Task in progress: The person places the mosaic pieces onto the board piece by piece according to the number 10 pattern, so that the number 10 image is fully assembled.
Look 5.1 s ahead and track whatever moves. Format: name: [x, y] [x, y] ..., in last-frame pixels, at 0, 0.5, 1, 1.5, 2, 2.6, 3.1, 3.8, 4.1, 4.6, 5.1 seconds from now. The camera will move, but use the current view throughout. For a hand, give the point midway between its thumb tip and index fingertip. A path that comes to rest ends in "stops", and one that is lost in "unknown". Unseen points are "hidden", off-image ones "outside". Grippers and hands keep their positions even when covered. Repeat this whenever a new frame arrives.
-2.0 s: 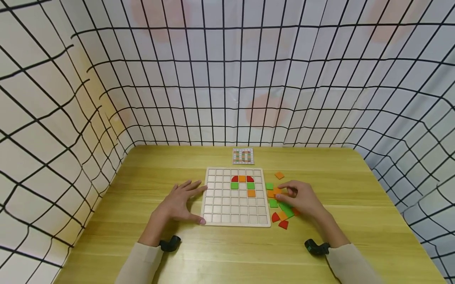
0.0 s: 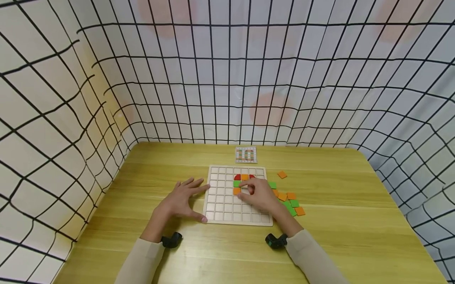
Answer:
green square tile: [273, 185] [272, 185] [271, 185] [276, 183] [276, 183] [276, 184] [271, 189] [258, 199] stops
right hand: [241, 191] [259, 187] [277, 184] [278, 183] [279, 183] [280, 185] [274, 191] [261, 200] [258, 201] [257, 201] [261, 199]

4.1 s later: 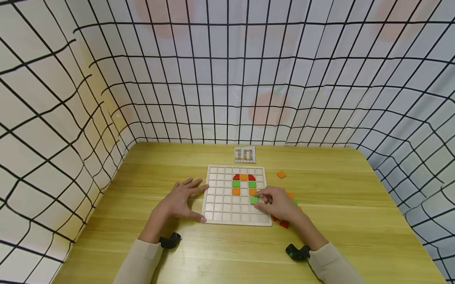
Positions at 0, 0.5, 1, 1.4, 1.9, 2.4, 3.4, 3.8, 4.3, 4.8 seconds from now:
green square tile: hidden hidden hidden hidden [293, 203] [299, 199] [302, 198] [295, 193] [275, 191] [249, 195]
right hand: [257, 201] [256, 200] [260, 199] [275, 195] [294, 197] [304, 197] [304, 199] [297, 195] [277, 194] [252, 197]

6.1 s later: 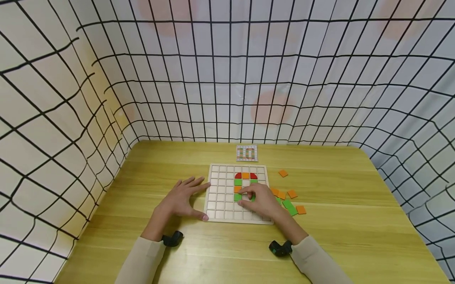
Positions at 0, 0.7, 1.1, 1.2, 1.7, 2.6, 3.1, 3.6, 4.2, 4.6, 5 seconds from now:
red quarter-circle tile: [287, 223] [287, 223] [287, 223] [287, 223] [287, 223] [288, 224] [289, 225] [288, 225] [284, 232] [287, 227] [287, 227]
right hand: [241, 197] [268, 195] [281, 205] [283, 206] [290, 210] [293, 224] [298, 230] [297, 229] [288, 233] [289, 228] [289, 229]

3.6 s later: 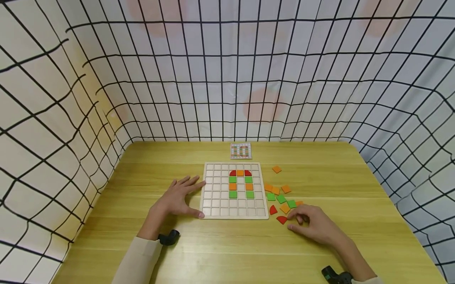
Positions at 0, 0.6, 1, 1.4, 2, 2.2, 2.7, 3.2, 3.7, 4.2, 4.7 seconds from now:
red quarter-circle tile: [282, 219] [278, 226] [281, 221] [281, 221] [281, 224] [280, 226] [279, 223] [271, 212] [255, 203] [251, 203] [250, 202]
right hand: [290, 223] [282, 227] [283, 222] [283, 222] [284, 226] [283, 226] [281, 224] [272, 214] [257, 205] [252, 203] [253, 202]

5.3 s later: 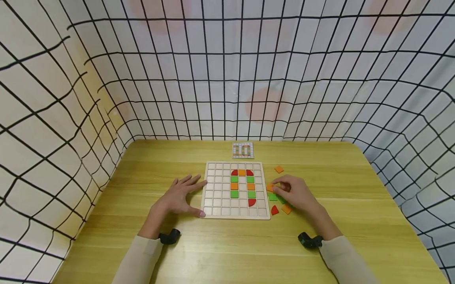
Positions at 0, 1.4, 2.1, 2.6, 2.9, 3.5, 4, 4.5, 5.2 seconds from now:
orange square tile: [279, 170] [280, 169] [277, 175] [260, 187] [252, 193] [244, 202] stops
right hand: [275, 187] [283, 171] [280, 176] [263, 189] [255, 194] [246, 203] [246, 202] [260, 200] [278, 210]

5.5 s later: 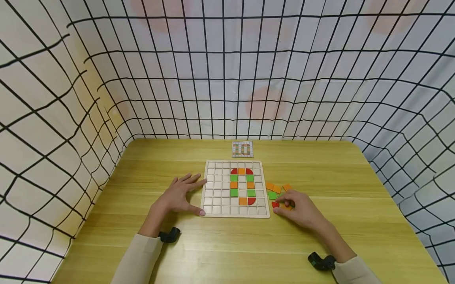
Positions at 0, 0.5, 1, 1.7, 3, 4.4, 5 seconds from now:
red quarter-circle tile: [275, 204] [275, 205] [270, 199] [244, 196] [234, 200] stops
right hand: [277, 206] [277, 207] [272, 201] [247, 198] [237, 201] [288, 188] [292, 187]

